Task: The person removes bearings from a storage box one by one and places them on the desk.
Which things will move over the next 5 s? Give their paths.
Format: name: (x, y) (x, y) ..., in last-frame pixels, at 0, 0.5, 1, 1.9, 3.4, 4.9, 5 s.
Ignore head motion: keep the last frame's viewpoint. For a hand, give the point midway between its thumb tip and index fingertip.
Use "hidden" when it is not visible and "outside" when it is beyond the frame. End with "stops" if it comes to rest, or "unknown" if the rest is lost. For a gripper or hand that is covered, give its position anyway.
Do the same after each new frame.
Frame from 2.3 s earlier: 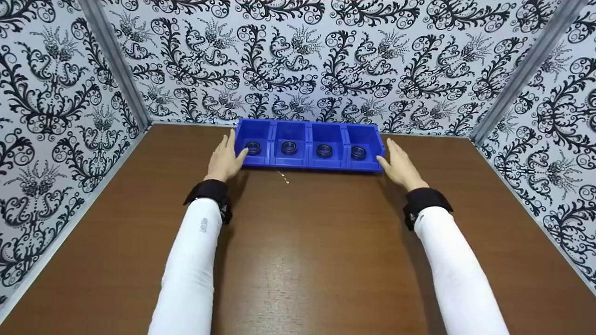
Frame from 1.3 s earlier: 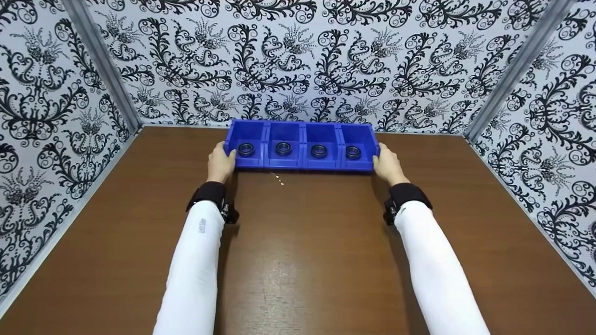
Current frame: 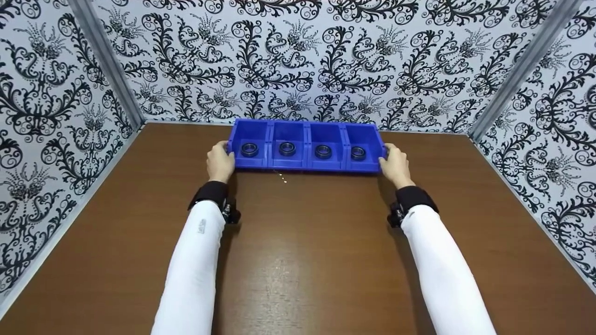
blue four-compartment storage box: (306, 147) (308, 151) (310, 155) (314, 162) (316, 173) (317, 178) (317, 178)
left hand: (232, 149) (233, 153) (234, 157) (234, 165) (233, 178) (232, 184) (232, 184)
right hand: (384, 153) (387, 157) (391, 161) (397, 170) (404, 182) (406, 186) (406, 186)

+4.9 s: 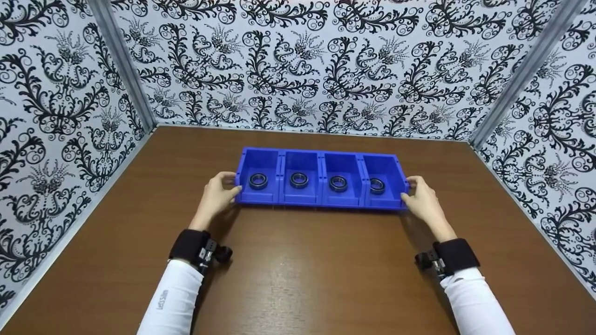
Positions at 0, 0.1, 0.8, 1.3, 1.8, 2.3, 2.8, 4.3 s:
right hand: (407, 189) (407, 189) (406, 187) (394, 182) (381, 182) (376, 183) (373, 187) (371, 188)

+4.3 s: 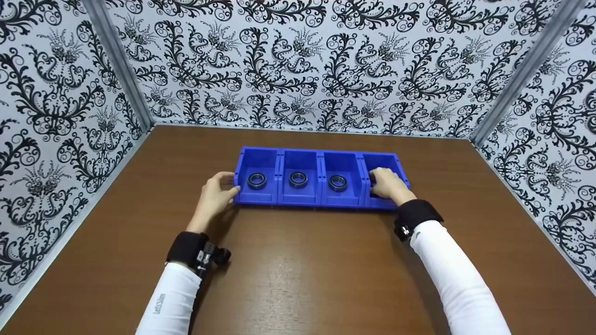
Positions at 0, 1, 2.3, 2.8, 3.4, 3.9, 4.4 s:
black and silver ball bearing: (374, 181) (374, 180) (377, 175) (377, 172) (378, 169) stops
right hand: (371, 187) (371, 187) (375, 178) (374, 176) (374, 173) (375, 172) (377, 169)

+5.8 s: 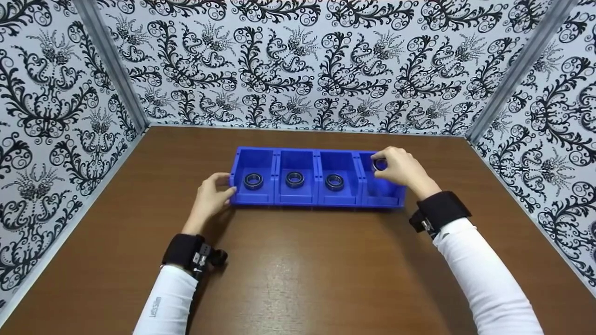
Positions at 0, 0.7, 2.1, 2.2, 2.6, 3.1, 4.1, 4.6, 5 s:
black and silver ball bearing: (381, 164) (385, 164) (389, 173) (389, 174) (391, 178) (393, 183) (394, 195) (394, 202) (394, 209)
right hand: (376, 168) (380, 168) (383, 177) (383, 178) (385, 182) (387, 187) (387, 199) (387, 207) (387, 214)

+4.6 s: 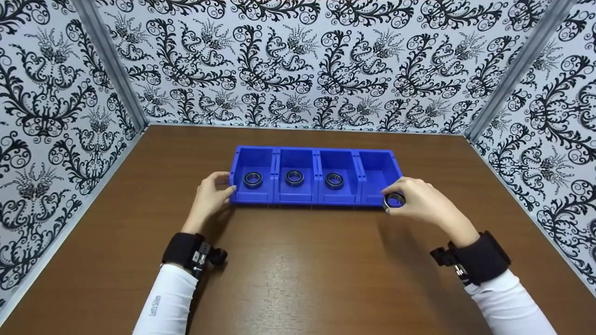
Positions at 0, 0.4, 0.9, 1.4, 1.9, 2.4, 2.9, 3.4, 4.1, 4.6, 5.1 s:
black and silver ball bearing: (394, 200) (394, 207) (395, 215) (396, 223) (397, 232) (398, 241) (397, 248) (395, 251) stops
right hand: (387, 205) (386, 212) (388, 220) (387, 228) (389, 238) (390, 248) (392, 254) (389, 259) (386, 262) stops

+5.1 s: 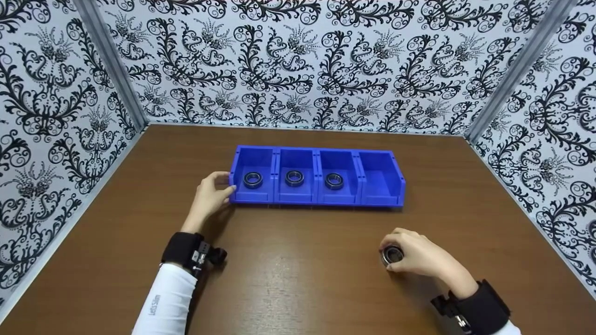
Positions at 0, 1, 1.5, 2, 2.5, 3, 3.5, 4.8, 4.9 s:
right hand: (384, 263) (384, 263) (386, 259) (387, 246) (382, 232) (374, 218) (369, 205) (356, 178) (355, 177)

